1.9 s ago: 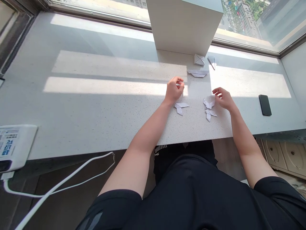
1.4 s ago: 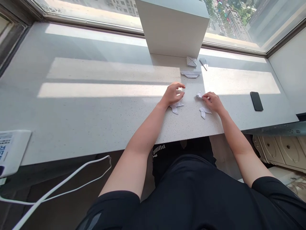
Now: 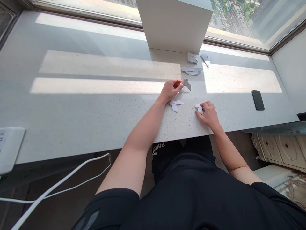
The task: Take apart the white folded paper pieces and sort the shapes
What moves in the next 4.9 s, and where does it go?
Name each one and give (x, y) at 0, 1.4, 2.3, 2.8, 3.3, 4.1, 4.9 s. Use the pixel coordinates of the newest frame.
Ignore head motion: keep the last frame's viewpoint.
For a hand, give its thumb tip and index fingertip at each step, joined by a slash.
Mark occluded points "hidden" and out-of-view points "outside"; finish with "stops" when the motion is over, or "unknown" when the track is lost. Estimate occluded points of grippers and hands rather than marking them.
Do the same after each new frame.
white folded paper butterfly: (199, 109) (187, 85) (186, 86) (186, 85) (187, 85) stops
white folded paper butterfly: (175, 105) (175, 105) (175, 106) (186, 89) (187, 87) (188, 86) (189, 85)
left hand: (183, 85)/(181, 86) (182, 85)/(183, 87) (182, 85)/(182, 87) (183, 85)/(182, 86) (183, 84)/(183, 86) (187, 87)/(186, 88) (186, 87)/(187, 89)
right hand: (196, 111)/(197, 108) (185, 83)/(189, 88) (173, 111)/(174, 107) (190, 88)/(190, 91) (190, 86)/(192, 90) (188, 86)/(189, 86) (191, 88)/(187, 85)

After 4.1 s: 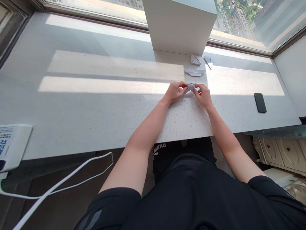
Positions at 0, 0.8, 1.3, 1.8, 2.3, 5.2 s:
white folded paper butterfly: (190, 86) (191, 87) (205, 80) (214, 75) (213, 75) (210, 77)
white folded paper butterfly: (190, 86) (191, 87) (205, 80) (214, 75) (213, 74) (215, 78)
white folded paper butterfly: (190, 87) (191, 87) (205, 80) (214, 75) (213, 74) (215, 78)
left hand: (189, 88)/(188, 89) (188, 88)/(189, 90) (186, 89)/(188, 87) (186, 89)/(188, 88) (187, 90)/(188, 88) (212, 100)/(209, 100)
right hand: (191, 88)/(191, 87) (194, 90)/(189, 86) (204, 80)/(208, 82) (218, 78)/(217, 75) (217, 77)/(216, 74) unknown

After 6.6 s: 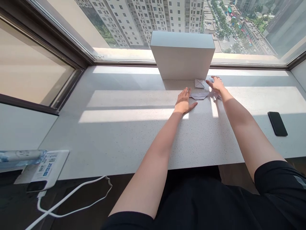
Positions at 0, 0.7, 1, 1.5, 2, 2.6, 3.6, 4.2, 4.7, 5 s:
pile of white folded paper pieces: hidden (195, 111) (200, 113) (197, 116) (197, 118) (196, 117) (197, 117) (193, 121) stops
left hand: (195, 103)/(191, 88) (197, 97)/(191, 90) (197, 109)/(194, 101) (196, 131)/(192, 113) (191, 128)/(186, 111) (193, 119)/(185, 105) (197, 129)/(187, 113) (188, 128)/(180, 114) (192, 119)/(182, 111) (192, 123)/(188, 116)
right hand: (205, 81)/(211, 77) (193, 106)/(189, 99) (207, 101)/(208, 94) (195, 120)/(192, 110) (196, 112)/(200, 109) (194, 128)/(197, 112) (194, 112)/(195, 105) (196, 127)/(195, 115) (195, 118)/(197, 108) (195, 125)/(197, 111)

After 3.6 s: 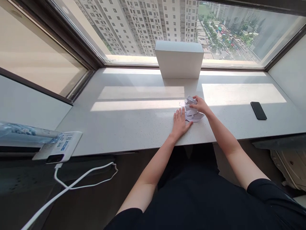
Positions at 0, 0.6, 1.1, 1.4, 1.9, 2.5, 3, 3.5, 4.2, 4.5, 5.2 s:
pile of white folded paper pieces: (192, 111) (188, 114) (189, 113) (189, 113) (191, 113) (191, 112) (190, 111) (189, 113) (169, 104) (167, 105) (147, 107)
left hand: (192, 121)/(183, 108) (184, 119)/(177, 108) (188, 112)/(179, 106) (188, 116)/(184, 110) (180, 104)/(176, 102) (189, 113)/(181, 103) (192, 120)/(184, 106) (195, 124)/(191, 111) (174, 105)/(167, 98) (179, 106)/(173, 93) (163, 102)/(160, 101)
right hand: (189, 106)/(190, 100) (191, 117)/(190, 109) (190, 111)/(192, 104) (191, 117)/(192, 106) (195, 108)/(195, 104) (202, 105)/(200, 101) (189, 101)/(188, 97) (190, 103)/(187, 101) (204, 105)/(201, 104) stops

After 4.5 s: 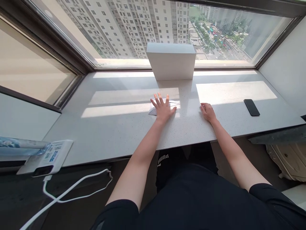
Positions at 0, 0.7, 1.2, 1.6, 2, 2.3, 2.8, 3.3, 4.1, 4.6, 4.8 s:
pile of white folded paper pieces: (162, 107) (142, 111) (128, 113) (129, 113) (129, 113) (129, 113) (135, 110) (177, 111) (185, 113) stops
left hand: (175, 107)/(168, 95) (158, 104)/(155, 103) (145, 105)/(140, 102) (172, 117)/(172, 112) (172, 118)/(172, 112) (151, 107)/(150, 103) (143, 107)/(133, 103) (185, 113)/(180, 104) (178, 106)/(178, 105) (179, 109)/(179, 107) (181, 111)/(181, 109)
right hand: (200, 105)/(199, 105) (200, 105)/(198, 105) (200, 106)/(198, 106) (197, 111)/(196, 108) (196, 111)/(195, 107) (195, 111)/(194, 106) (195, 110)/(195, 105) (197, 108)/(196, 105) (195, 112)/(195, 109) (195, 110)/(197, 112) (195, 110)/(195, 113)

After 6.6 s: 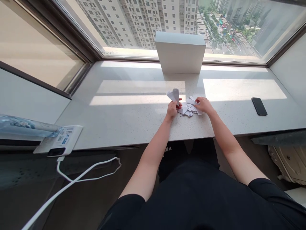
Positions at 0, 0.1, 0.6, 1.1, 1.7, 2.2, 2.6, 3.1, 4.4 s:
pile of white folded paper pieces: (189, 109) (189, 109) (189, 109) (189, 109) (189, 109) (189, 109) (193, 110) (196, 102) (188, 109)
white folded paper heart: (193, 100) (192, 100) (186, 91) (179, 95) (175, 94) (175, 94) (171, 94) stops
left hand: (176, 99)/(181, 100) (177, 100)/(181, 99) (179, 98)/(179, 99) (179, 97)/(180, 102) (176, 98)/(179, 100) (176, 97)/(179, 100) (173, 95)/(176, 100) stops
right hand: (195, 105)/(194, 103) (195, 104)/(194, 102) (185, 95)/(187, 97) (180, 100)/(184, 100) (203, 108)/(200, 104) (205, 105)/(202, 102) (185, 117)/(183, 107) (196, 94)/(197, 97) (196, 103)/(195, 104)

